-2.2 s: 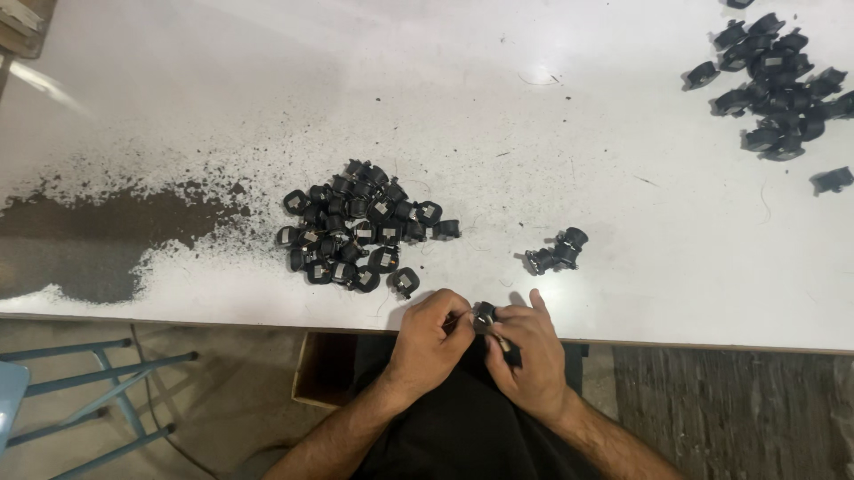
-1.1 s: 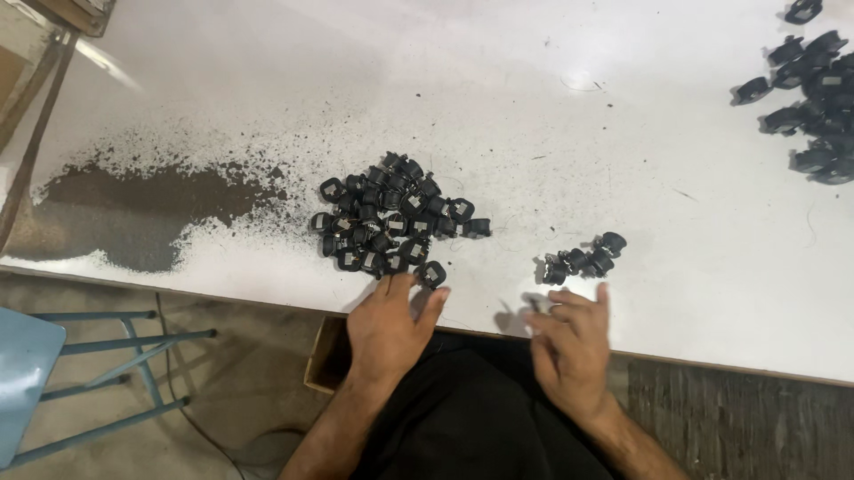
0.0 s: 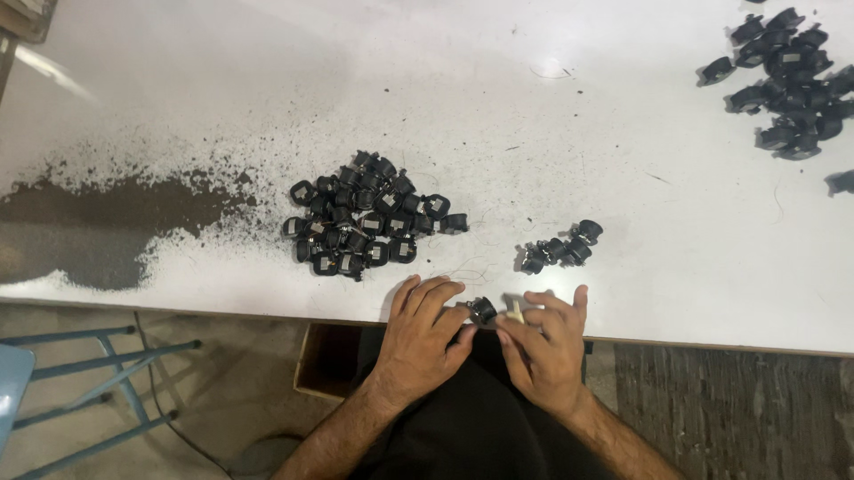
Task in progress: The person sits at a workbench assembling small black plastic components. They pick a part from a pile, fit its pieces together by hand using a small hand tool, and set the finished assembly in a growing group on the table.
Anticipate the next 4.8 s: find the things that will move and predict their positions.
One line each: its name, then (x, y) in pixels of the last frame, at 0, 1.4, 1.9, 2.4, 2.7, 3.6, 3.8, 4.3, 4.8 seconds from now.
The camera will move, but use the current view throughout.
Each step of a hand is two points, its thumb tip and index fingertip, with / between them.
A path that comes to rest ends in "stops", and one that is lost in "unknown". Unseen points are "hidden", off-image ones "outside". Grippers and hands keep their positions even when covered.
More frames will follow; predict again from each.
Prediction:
small hand snips: (514, 309) (500, 352) (507, 284) (502, 290) (504, 292) (504, 346) (501, 348) (514, 298) (533, 299)
black plastic coil part: (480, 311) (480, 311) (485, 306) (481, 309) (483, 313) (481, 313) (481, 313) (511, 283) (540, 262)
black plastic coil part: (455, 223) (455, 223) (455, 223) (455, 223) (455, 223) (455, 223) (455, 223) (455, 223) (481, 285)
left hand: (471, 331)/(466, 317) (467, 323)/(468, 316) (469, 305)/(467, 295) (465, 325)/(465, 319) (464, 312)/(462, 309) (466, 320)/(462, 318) (465, 320)/(459, 319) (466, 284)/(461, 265) (474, 297)/(485, 275)
right hand: (498, 334)/(501, 318) (487, 339)/(492, 337) (487, 329)/(497, 296) (480, 327)/(492, 301) (485, 331)/(494, 303) (490, 339)/(497, 330) (486, 340)/(491, 331) (513, 315)/(515, 303) (528, 320)/(520, 303)

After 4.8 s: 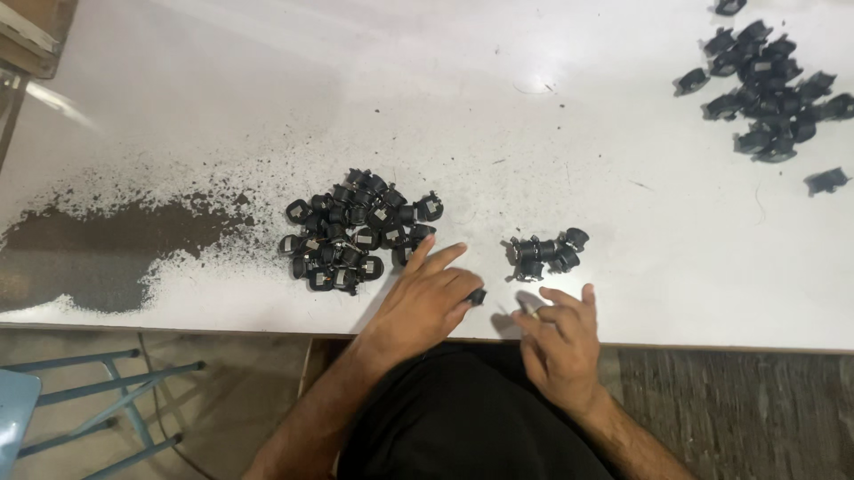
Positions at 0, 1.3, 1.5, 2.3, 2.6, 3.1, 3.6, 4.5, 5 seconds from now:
small hand snips: (526, 308) (496, 354) (497, 355) (494, 360) (492, 355) (489, 292) (499, 296) (492, 301) (499, 355)
black plastic coil part: (475, 296) (473, 319) (473, 318) (472, 318) (472, 316) (472, 311) (480, 316) (475, 321) (476, 324)
left hand: (468, 308)/(478, 286) (460, 338)/(460, 329) (460, 337)/(461, 331) (460, 332)/(462, 324) (455, 334)/(456, 328) (458, 329)/(453, 310) (460, 340)/(447, 308) (463, 324)/(458, 316) (464, 334)/(454, 331)
right hand: (522, 329)/(513, 312) (482, 348)/(488, 340) (480, 347)/(487, 338) (480, 347)/(484, 345) (480, 347)/(480, 341) (476, 330)/(483, 301) (482, 331)/(491, 309) (479, 340)/(485, 312) (486, 351)/(490, 337)

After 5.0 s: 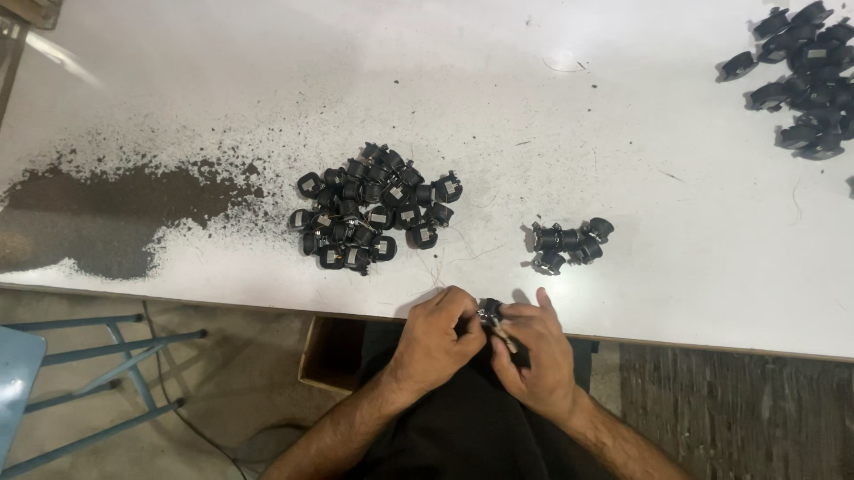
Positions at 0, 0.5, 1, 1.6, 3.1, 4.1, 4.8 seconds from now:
small hand snips: (510, 344) (513, 340) (568, 233) (505, 274) (507, 335) (506, 335) (501, 330)
black plastic coil part: (488, 312) (499, 303) (556, 189) stops
black plastic coil part: (422, 236) (422, 236) (422, 236) (473, 281) (484, 294) stops
left hand: (475, 321)/(465, 318) (482, 318)/(478, 311) (416, 355)/(406, 335) (491, 295)/(463, 276) (473, 310)/(469, 303) (470, 309)/(469, 301) (465, 310)/(461, 298)
right hand: (496, 339)/(502, 326) (505, 331)/(509, 316) (567, 241)/(568, 234) (485, 319)/(496, 282) (494, 331)/(503, 320) (492, 328)/(496, 319) (498, 326)/(496, 318)

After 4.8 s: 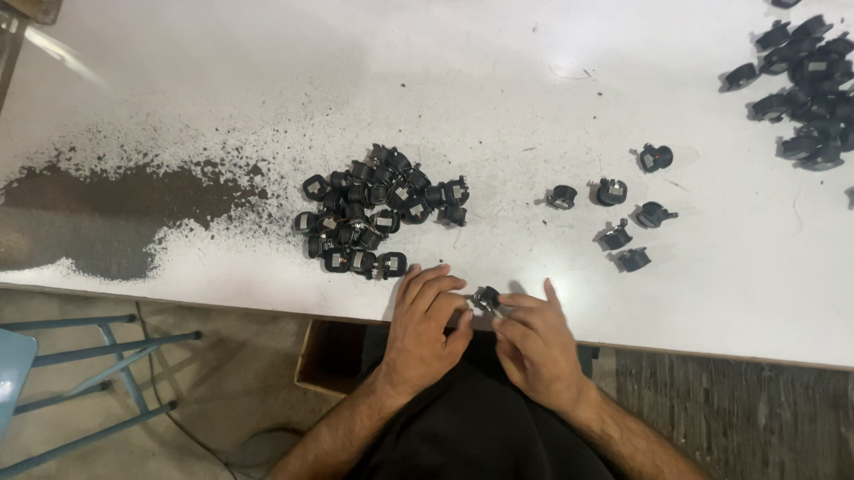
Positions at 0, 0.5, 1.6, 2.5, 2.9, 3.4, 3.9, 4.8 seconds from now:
small hand snips: (504, 336) (507, 282) (506, 287) (507, 339) (509, 344) (558, 264) (509, 283) (513, 336)
black plastic coil part: (487, 299) (487, 299) (487, 305) (488, 304) (490, 306) (548, 244) stops
black plastic coil part: (454, 215) (454, 215) (454, 215) (454, 215) (454, 215) (453, 200) (494, 303) (491, 297)
left hand: (469, 316)/(465, 303) (469, 305)/(465, 294) (467, 307)/(465, 300) (472, 313)/(467, 306) (478, 314)/(475, 310) (437, 225)/(468, 199) (478, 317)/(492, 292) (477, 316)/(475, 305)
right hand: (502, 331)/(500, 323) (489, 319)/(500, 290) (488, 327)/(499, 298) (494, 333)/(501, 321) (496, 336)/(496, 325) (556, 273)/(558, 260) (493, 323)/(502, 292) (498, 330)/(502, 319)

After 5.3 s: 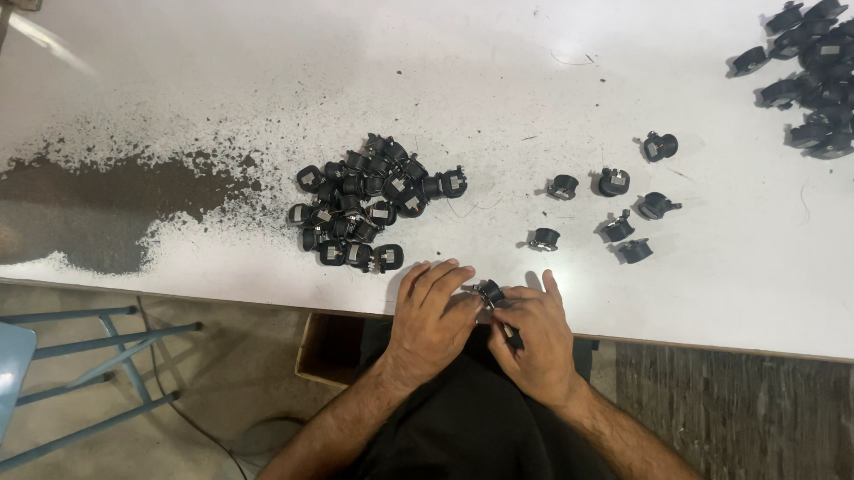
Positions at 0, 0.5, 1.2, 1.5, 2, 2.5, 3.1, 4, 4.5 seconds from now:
small hand snips: (508, 332) (510, 335) (508, 337) (506, 341) (516, 296) (497, 275) (505, 275) (510, 330) (510, 332)
left hand: (478, 308)/(475, 298) (475, 311)/(474, 302) (472, 306)/(471, 299) (472, 307)/(475, 300) (471, 308)/(460, 279) (471, 299)/(470, 288) (466, 305)/(468, 294) (476, 301)/(470, 297) (482, 305)/(477, 300)
right hand: (494, 324)/(499, 313) (495, 325)/(501, 318) (492, 327)/(498, 322) (491, 326)/(496, 325) (510, 317)/(501, 303) (486, 318)/(493, 288) (486, 315)/(497, 289) (496, 326)/(503, 313) (496, 323)/(500, 313)

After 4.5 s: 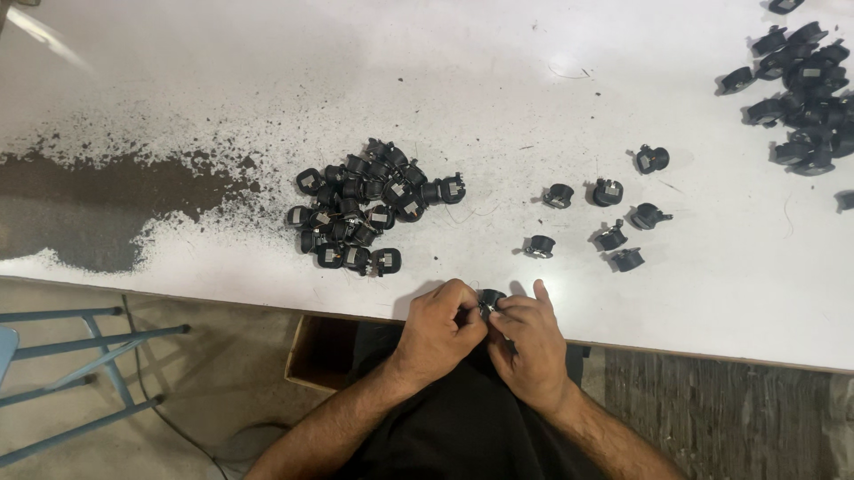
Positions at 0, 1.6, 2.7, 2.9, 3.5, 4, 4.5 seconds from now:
small hand snips: (504, 339) outside (523, 270) (497, 267) (514, 276) (502, 282) (504, 334)
black plastic coil part: (386, 261) hidden (391, 260) (444, 289) (475, 293) (484, 300) (483, 301)
right hand: (491, 329)/(495, 320) outside (526, 291)/(520, 281) (495, 308)/(494, 281) (484, 322)/(502, 290) (481, 321)/(498, 299) (494, 333)/(502, 318)

